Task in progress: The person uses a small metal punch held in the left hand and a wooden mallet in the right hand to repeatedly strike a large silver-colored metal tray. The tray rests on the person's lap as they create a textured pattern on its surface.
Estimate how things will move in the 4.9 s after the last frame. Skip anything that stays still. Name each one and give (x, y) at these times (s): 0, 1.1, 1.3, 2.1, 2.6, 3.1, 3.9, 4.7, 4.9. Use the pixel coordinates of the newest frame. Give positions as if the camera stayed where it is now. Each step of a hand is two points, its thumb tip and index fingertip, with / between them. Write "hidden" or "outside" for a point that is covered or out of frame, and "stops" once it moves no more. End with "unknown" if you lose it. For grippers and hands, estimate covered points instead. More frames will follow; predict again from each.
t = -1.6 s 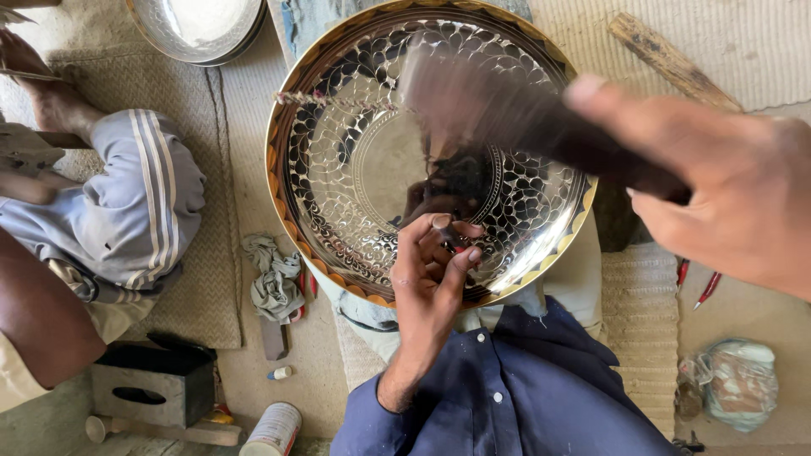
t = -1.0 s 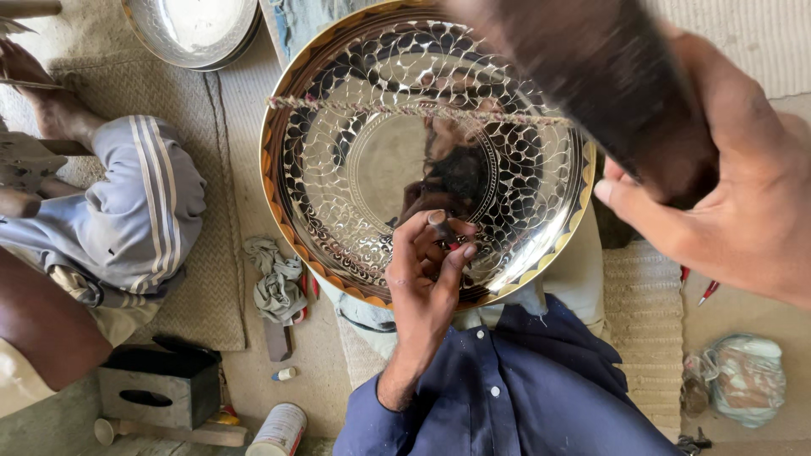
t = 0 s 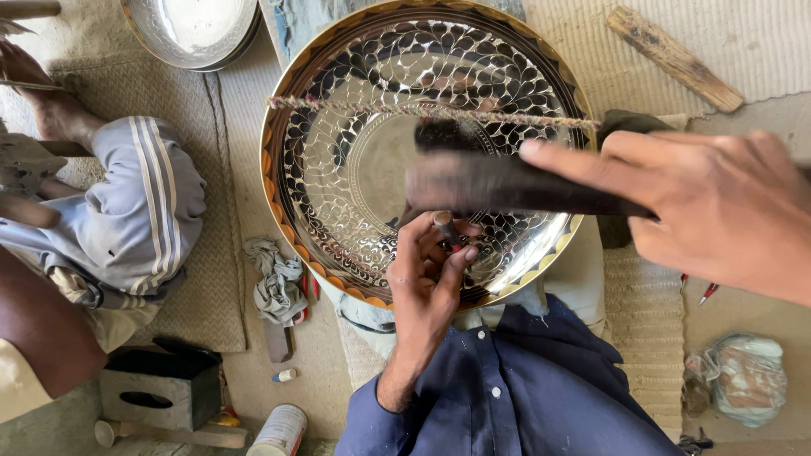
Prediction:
dark wooden mallet: (526, 185) (534, 152) (535, 159) (532, 162) (533, 193) (536, 170) (534, 181) (536, 144) (545, 174)
small metal punch with red band: (450, 234) (451, 233) (451, 234) (451, 234) (455, 238) (451, 232) (452, 233) (453, 240) (375, 272)
left hand: (465, 249)/(446, 215) (466, 249)/(447, 215) (466, 248)/(447, 214) (471, 253)/(446, 217) (472, 250)/(447, 217) (467, 249)/(446, 213) (466, 250)/(448, 213) (470, 256)/(447, 221) (404, 263)/(353, 255)
right hand: (635, 198)/(543, 141) (641, 189)/(552, 145) (649, 181)/(548, 158) (630, 177)/(552, 126) (647, 198)/(550, 148) (635, 194)/(542, 131) (649, 188)/(553, 149) (648, 187)/(541, 141) (661, 196)/(582, 143)

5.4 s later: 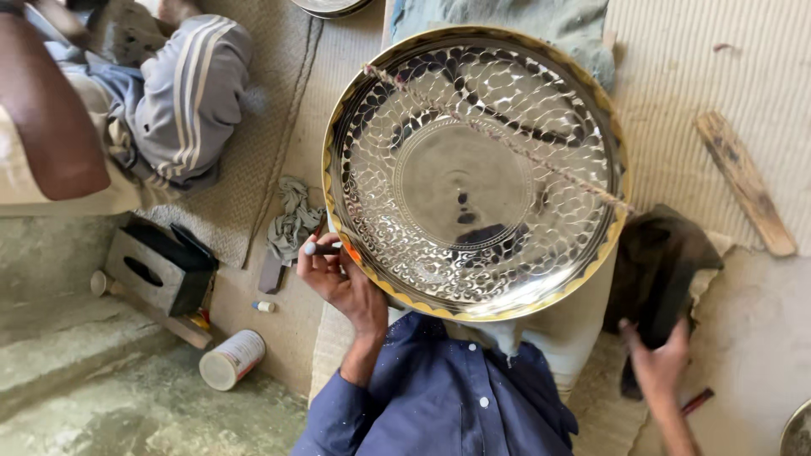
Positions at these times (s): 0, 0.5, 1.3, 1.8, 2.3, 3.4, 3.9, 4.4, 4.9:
dark wooden mallet: (659, 310) (607, 315) (609, 312) (729, 270) (695, 306) (719, 244) (642, 262) (687, 244) (671, 260)
small metal punch with red band: (324, 250) (332, 244) (334, 244) (297, 270) (518, 220) (520, 244) stops
large engraved silver tray with gold rim: (475, 174) (467, 174) (458, 171) (446, 158) stops
left hand: (345, 247)/(310, 239) (340, 250)/(319, 236) (339, 249)/(320, 236) (315, 253)/(284, 263) (517, 254)/(532, 196) (505, 277)/(538, 223) (508, 278)/(531, 235) (508, 278)/(542, 229) (508, 276)/(542, 230)
right hand: (625, 322)/(654, 309) (585, 345)/(617, 322) (596, 336)/(615, 313) (633, 339)/(696, 277) (611, 355)/(657, 311) (675, 328)/(728, 247) (693, 323)/(694, 241) (676, 315)/(704, 229) (715, 325)/(712, 229)

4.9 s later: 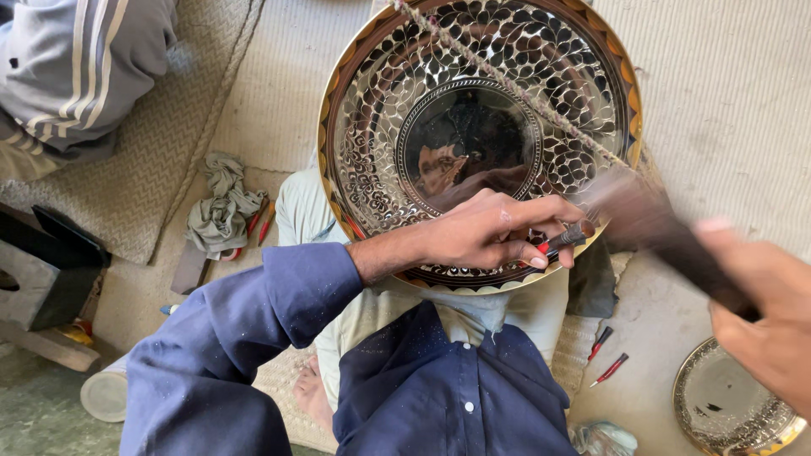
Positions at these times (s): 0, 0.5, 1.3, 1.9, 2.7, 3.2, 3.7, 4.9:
dark wooden mallet: (672, 243) (720, 226) (773, 181) (711, 173) (704, 191) (698, 191) (658, 207) (627, 206)
small metal punch with red band: (564, 238) (562, 224) (547, 216) (549, 216) (547, 219) (547, 216) (541, 209) (539, 217)
left hand: (548, 268)/(586, 218) (544, 258)/(577, 203) (536, 244)/(559, 192) (535, 245)/(559, 194) (534, 247)/(560, 197) (532, 239)/(563, 189) (532, 235)/(549, 183) (534, 237)/(548, 186)
right hand: (705, 298)/(718, 215) (707, 293)/(731, 261) (715, 256)/(739, 230) (696, 262)/(722, 183) (694, 260)/(708, 205) (702, 264)/(694, 199) (703, 262)/(704, 196) (688, 256)/(686, 210)

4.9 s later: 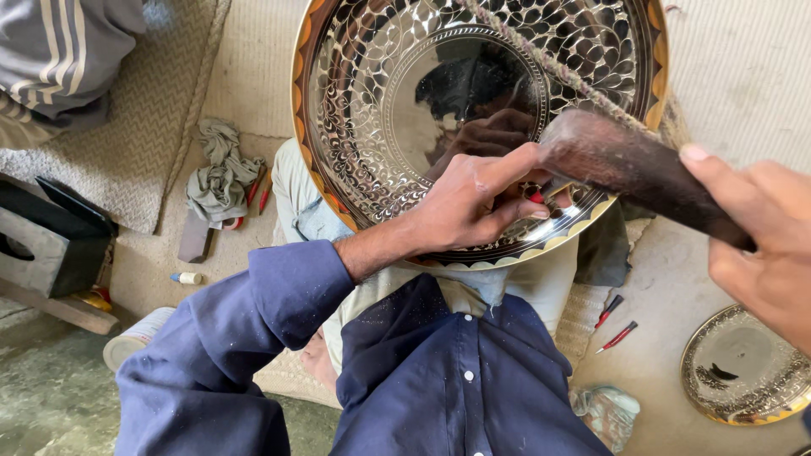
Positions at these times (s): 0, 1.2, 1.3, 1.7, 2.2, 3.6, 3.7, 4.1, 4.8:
dark wooden mallet: (649, 175) (741, 157) (691, 175) (692, 172) (794, 143) (691, 155) (681, 167) (697, 165) (775, 254)
small metal punch with red band: (547, 190) (559, 185) (558, 184) (557, 178) (564, 181) (565, 183) (565, 182) (566, 183) (574, 182)
left hand: (542, 212)/(558, 154) (538, 213)/(571, 160) (545, 213)/(573, 160) (549, 210)/(567, 158) (544, 206)/(568, 150) (540, 204)/(580, 157) (536, 201)/(580, 153) (551, 207)/(582, 151) (552, 205)/(588, 158)
right hand: (715, 230)/(717, 178) (732, 231)/(736, 148) (727, 228)/(756, 146) (730, 230)/(742, 184) (720, 221)/(734, 210) (706, 229)/(717, 148) (707, 231)/(745, 144) (721, 233)/(745, 153) (747, 230)/(758, 234)

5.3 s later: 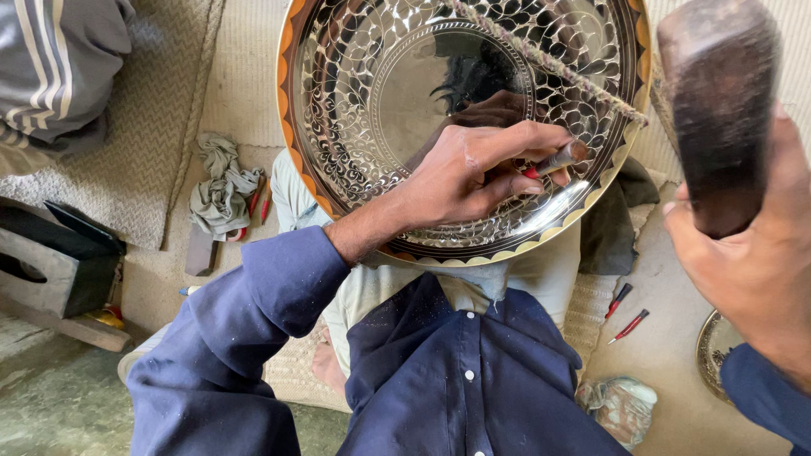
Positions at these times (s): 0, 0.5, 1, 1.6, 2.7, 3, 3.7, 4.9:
dark wooden mallet: (720, 120) (636, 157) (758, 118) (733, 136) (676, 149) (762, 131) (659, 164) (681, 167)
left hand: (533, 187)/(559, 136) (533, 193)/(559, 145) (534, 193)/(563, 140) (530, 184)/(566, 142) (535, 193)/(575, 136) (533, 188)/(578, 135) (541, 186)/(571, 148) (536, 180)/(569, 143)
right hand: (686, 195)/(725, 133) (697, 203)/(742, 130) (712, 202)/(745, 137) (732, 218)/(743, 144) (687, 220)/(737, 134) (696, 216)/(749, 144) (726, 207)/(732, 186) (747, 217)/(754, 200)

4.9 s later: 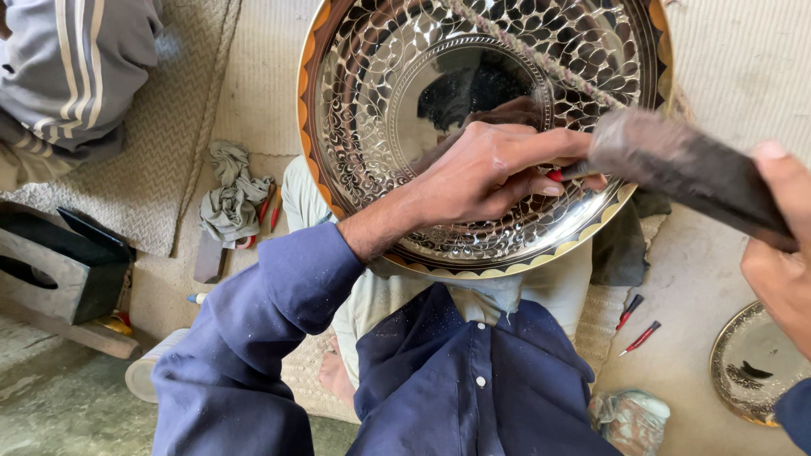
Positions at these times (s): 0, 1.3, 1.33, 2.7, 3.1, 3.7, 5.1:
dark wooden mallet: (694, 174) (730, 226) (734, 229) (706, 222) (726, 216) outside (779, 197)
small metal punch with red band: (572, 171) (578, 138) (584, 143) (601, 194) (610, 196) (611, 196) (618, 183)
left hand: (553, 184)/(588, 147) (572, 180)/(594, 117) (572, 184)/(599, 121) (574, 212)/(628, 164) (579, 217)/(636, 175) (582, 215)/(639, 174) (590, 208)/(643, 154)
right hand: (763, 224)/(770, 207) (625, 265)/(680, 232) (631, 268)/(687, 234) (752, 283)/(779, 241) (761, 278)/(776, 240) (759, 275)/(775, 265) (754, 264)/(759, 262)

